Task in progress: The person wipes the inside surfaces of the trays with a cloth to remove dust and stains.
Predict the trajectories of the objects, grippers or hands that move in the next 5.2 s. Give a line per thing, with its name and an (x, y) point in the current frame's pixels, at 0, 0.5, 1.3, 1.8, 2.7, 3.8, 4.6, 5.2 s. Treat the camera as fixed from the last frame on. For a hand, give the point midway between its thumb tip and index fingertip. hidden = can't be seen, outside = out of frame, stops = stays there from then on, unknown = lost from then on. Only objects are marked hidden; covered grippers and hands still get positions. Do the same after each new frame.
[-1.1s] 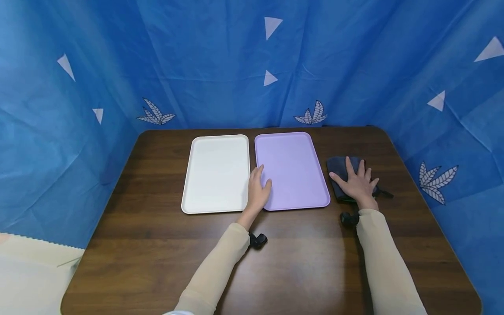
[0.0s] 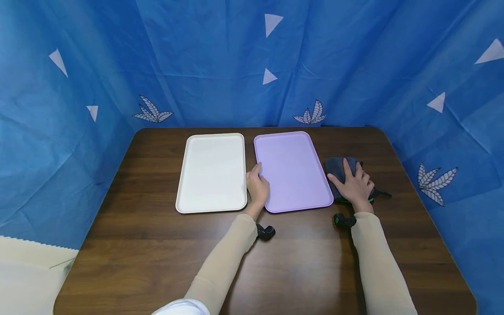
lavender plastic tray: (292, 171) (292, 172) (288, 176) (284, 175) (284, 190) (286, 172) (289, 172) (290, 171)
folded dark gray cloth: (348, 179) (348, 179) (342, 182) (345, 178) (322, 162) (315, 142) (281, 142) (269, 149)
left hand: (260, 170) (256, 169) (257, 170) (248, 171) (247, 185) (250, 164) stops

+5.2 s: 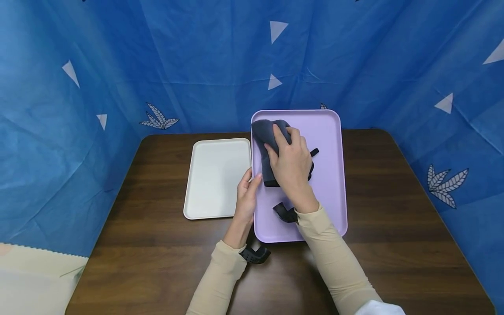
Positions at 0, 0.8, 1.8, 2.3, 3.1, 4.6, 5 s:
folded dark gray cloth: (278, 153) (304, 148) (310, 150) (297, 156) (271, 168) (279, 168) (301, 162)
left hand: (261, 170) (255, 169) (255, 168) (255, 169) (257, 169) (251, 166) (248, 165)
right hand: (270, 133) (300, 128) (311, 131) (294, 138) (261, 150) (272, 150) (296, 143)

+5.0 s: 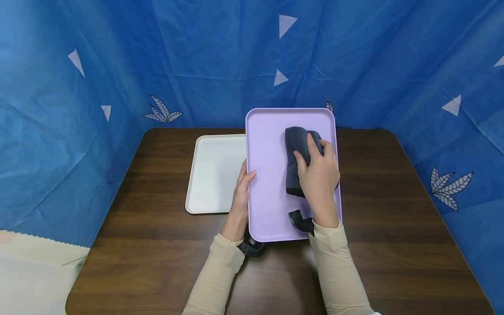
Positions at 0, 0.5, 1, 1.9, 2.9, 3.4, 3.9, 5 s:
folded dark gray cloth: (306, 161) (314, 161) (313, 162) (274, 174) (288, 171) (312, 169) (310, 169) (273, 180)
right hand: (302, 142) (315, 141) (313, 142) (266, 156) (280, 153) (311, 149) (309, 151) (263, 163)

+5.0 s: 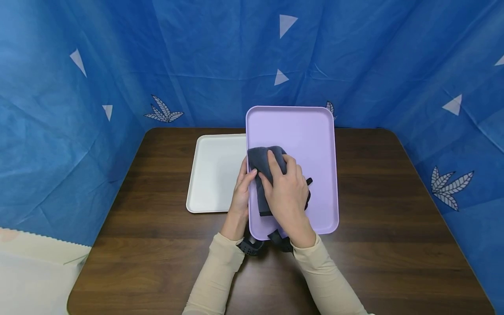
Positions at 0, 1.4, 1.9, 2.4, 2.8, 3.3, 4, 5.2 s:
folded dark gray cloth: (273, 179) (308, 174) (312, 174) (312, 175) (297, 177) (277, 183) (277, 184) (313, 181)
left hand: (254, 160) (248, 158) stops
right hand: (264, 163) (305, 156) (310, 156) (310, 156) (293, 159) (269, 166) (268, 168) (311, 164)

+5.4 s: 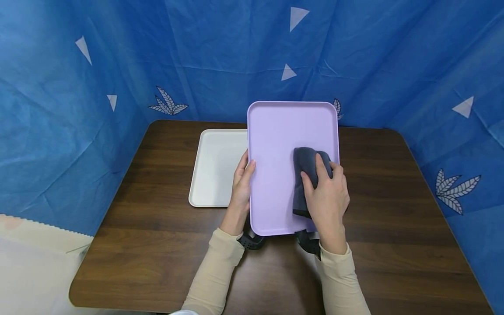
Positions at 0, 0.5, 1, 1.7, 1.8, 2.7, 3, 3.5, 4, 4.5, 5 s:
folded dark gray cloth: (313, 182) (290, 187) (276, 195) (292, 193) (298, 193) (318, 192) (306, 194) (276, 203) (274, 208) (283, 209) (311, 206)
right hand: (311, 164) (282, 171) (264, 180) (282, 178) (289, 177) (317, 174) (302, 178) (269, 189) (262, 194) (273, 194) (309, 188)

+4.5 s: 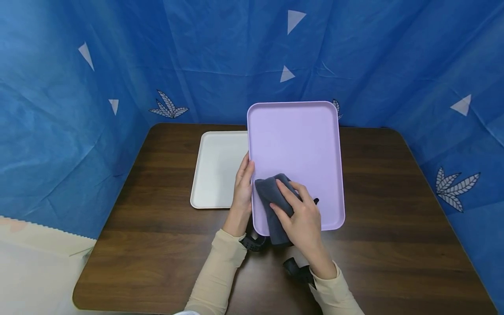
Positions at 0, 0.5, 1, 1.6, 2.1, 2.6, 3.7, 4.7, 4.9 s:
lavender plastic tray: (296, 167) (293, 166) (288, 163) (288, 164) (291, 164) (295, 166) (290, 165) (286, 162) (285, 162)
folded dark gray cloth: (283, 208) (311, 205) (319, 202) (302, 210) (273, 221) (262, 230) (298, 218) (315, 217) (308, 220)
right hand: (273, 194) (308, 188) (321, 185) (299, 192) (265, 204) (250, 215) (294, 201) (315, 200) (306, 202)

